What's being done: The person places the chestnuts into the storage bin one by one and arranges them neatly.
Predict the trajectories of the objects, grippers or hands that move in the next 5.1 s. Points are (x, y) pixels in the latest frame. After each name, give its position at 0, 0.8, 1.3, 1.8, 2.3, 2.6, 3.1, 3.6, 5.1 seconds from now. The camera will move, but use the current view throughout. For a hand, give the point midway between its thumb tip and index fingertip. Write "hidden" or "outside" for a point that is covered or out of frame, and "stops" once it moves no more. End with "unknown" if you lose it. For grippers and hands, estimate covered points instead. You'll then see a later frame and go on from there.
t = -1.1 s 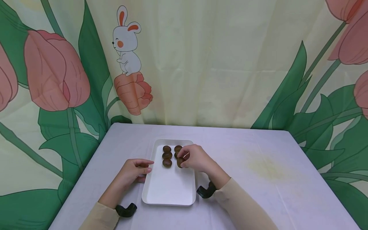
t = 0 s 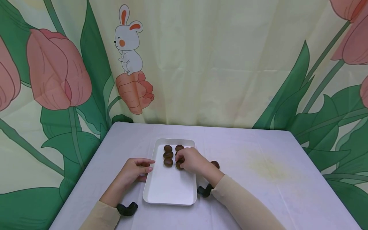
brown chestnut: (227, 187) (227, 187) (227, 187) (227, 187) (227, 187) (227, 187) (226, 188) (227, 191) (208, 178)
right hand: (180, 165) (183, 159) (191, 159) (205, 160) (217, 166) (223, 171) (227, 182) (226, 190) (209, 178)

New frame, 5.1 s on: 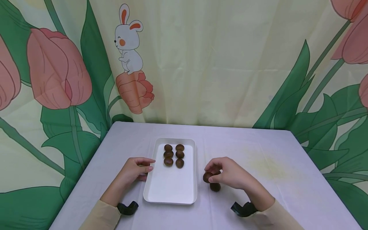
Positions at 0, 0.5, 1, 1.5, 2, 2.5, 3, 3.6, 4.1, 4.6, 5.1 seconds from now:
brown chestnut: (208, 177) (193, 171) (178, 166) (170, 165) (167, 168) (168, 170) (170, 170) (169, 170) (167, 169) (163, 169) (163, 169)
right hand: (209, 177) (194, 171) (178, 166) (170, 167) (167, 169) (168, 171) (170, 172) (170, 171) (171, 170) (170, 169) (171, 165)

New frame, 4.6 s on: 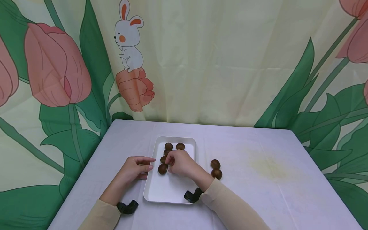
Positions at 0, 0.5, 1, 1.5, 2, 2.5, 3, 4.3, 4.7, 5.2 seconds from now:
right hand: (170, 169) (171, 164) (169, 159) (166, 166) (164, 170) (166, 172) (168, 171) (199, 161) (211, 160) (220, 160)

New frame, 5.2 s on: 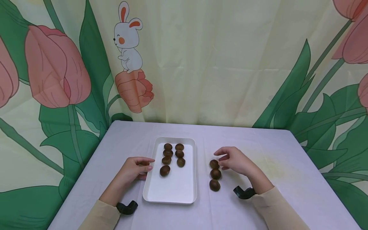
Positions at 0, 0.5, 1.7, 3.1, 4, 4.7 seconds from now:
brown chestnut: (214, 164) (214, 164) (206, 159) (179, 169) stops
right hand: (219, 160) (216, 165) (208, 160) (181, 170) (181, 171) (180, 163)

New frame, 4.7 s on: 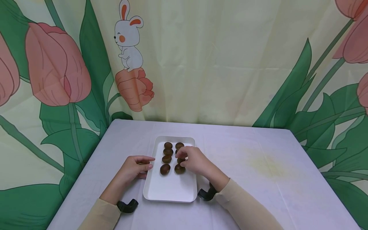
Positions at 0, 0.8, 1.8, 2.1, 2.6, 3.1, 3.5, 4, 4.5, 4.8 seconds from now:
brown chestnut: (216, 172) (216, 172) (216, 172) (216, 172) (216, 174) (216, 172) (211, 170) (201, 170) (189, 171) (180, 172)
right hand: (181, 162) (184, 160) (210, 161) (213, 166) (217, 173) (218, 173) (213, 170) (201, 170) (189, 172) (180, 174)

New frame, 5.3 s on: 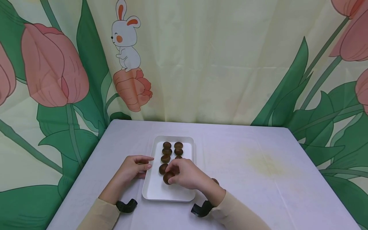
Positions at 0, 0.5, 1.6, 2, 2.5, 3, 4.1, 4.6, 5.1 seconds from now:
right hand: (169, 179) (165, 185) (167, 180) (171, 176) (179, 172) (195, 168) (216, 183) (213, 186) (211, 187)

